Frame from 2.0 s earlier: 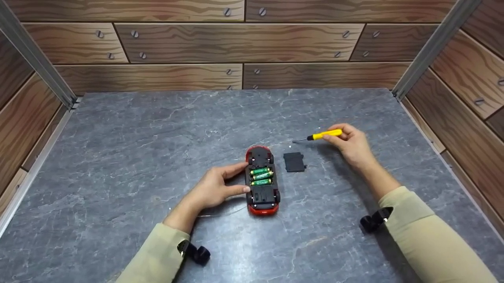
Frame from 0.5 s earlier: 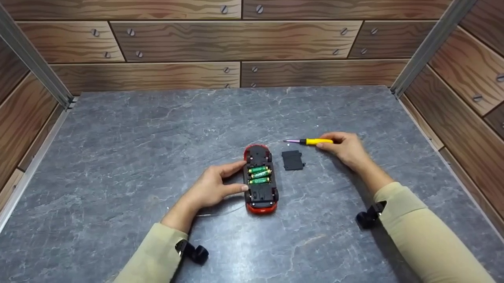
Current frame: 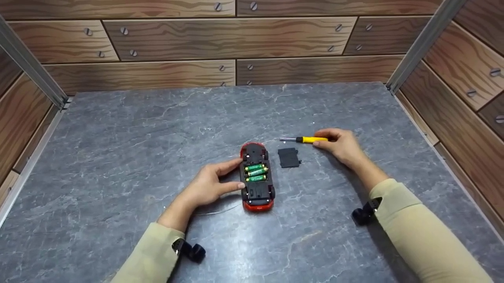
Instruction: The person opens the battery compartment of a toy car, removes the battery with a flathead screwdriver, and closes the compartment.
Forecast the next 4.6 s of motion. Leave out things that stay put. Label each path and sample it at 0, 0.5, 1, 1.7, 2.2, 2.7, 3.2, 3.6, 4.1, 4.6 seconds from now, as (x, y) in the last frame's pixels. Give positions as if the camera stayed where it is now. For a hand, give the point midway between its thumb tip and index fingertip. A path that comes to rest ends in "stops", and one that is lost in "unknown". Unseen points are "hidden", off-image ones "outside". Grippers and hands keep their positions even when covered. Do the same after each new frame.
left hand: (251, 174) (250, 171) (260, 192) (259, 207) (254, 202) (247, 194) (245, 188) (246, 185) (246, 183) (239, 181)
right hand: (320, 142) (321, 134) (285, 150) (269, 162) (275, 166) (282, 176) (284, 182) (285, 187) stops

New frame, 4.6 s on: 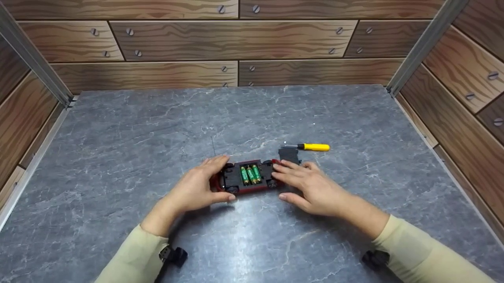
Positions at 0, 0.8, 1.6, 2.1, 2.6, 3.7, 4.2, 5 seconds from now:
green AA battery: (256, 173) (256, 173) (254, 172) (255, 172) (255, 172) (255, 174) (256, 174) (285, 155)
right hand: (282, 187) (269, 173) (264, 175) (264, 176) (263, 176) (263, 179) (263, 179) (292, 161)

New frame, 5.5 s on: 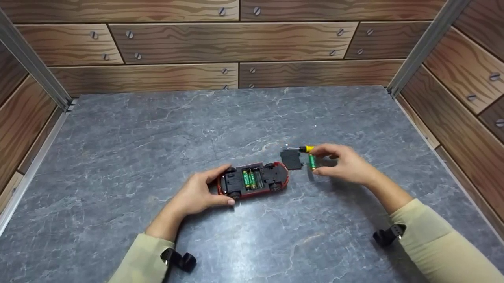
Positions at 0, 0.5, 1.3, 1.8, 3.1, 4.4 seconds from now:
right hand: (317, 166) (323, 169) (322, 171) (322, 171) (279, 172) (260, 184)

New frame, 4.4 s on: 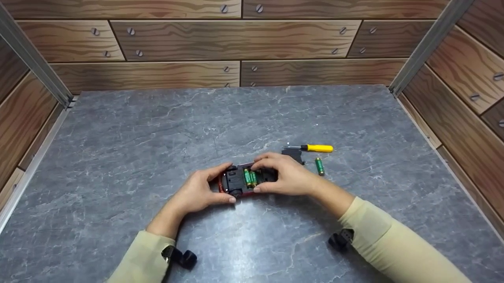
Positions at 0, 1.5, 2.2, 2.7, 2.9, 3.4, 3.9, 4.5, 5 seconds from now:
green AA battery: (254, 178) (255, 177) (284, 162) (312, 159) (319, 160) (325, 161) (328, 163) stops
right hand: (261, 183) (262, 181) (289, 168) (317, 163) (323, 164) (329, 165) (330, 167) stops

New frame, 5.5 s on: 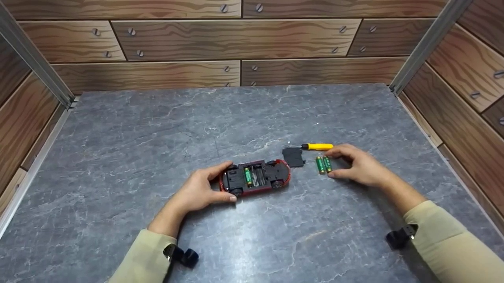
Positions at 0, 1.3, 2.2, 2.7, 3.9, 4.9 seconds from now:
right hand: (330, 168) (326, 159) (271, 172) (261, 178) (257, 179) (256, 177)

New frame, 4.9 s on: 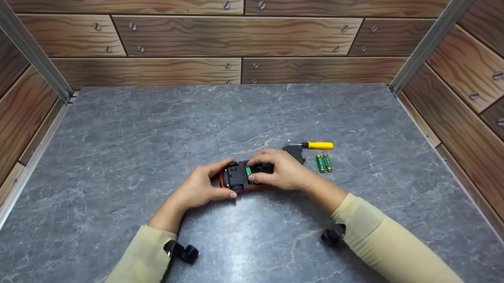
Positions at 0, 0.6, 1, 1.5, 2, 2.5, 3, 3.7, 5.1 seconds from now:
green AA battery: (249, 172) (250, 176) (250, 176) (251, 177) (251, 178) (263, 168) (306, 155) (337, 158) (335, 162)
right hand: (256, 175) (257, 180) (256, 179) (257, 180) (258, 182) (270, 173) (311, 160) (340, 162) (339, 165)

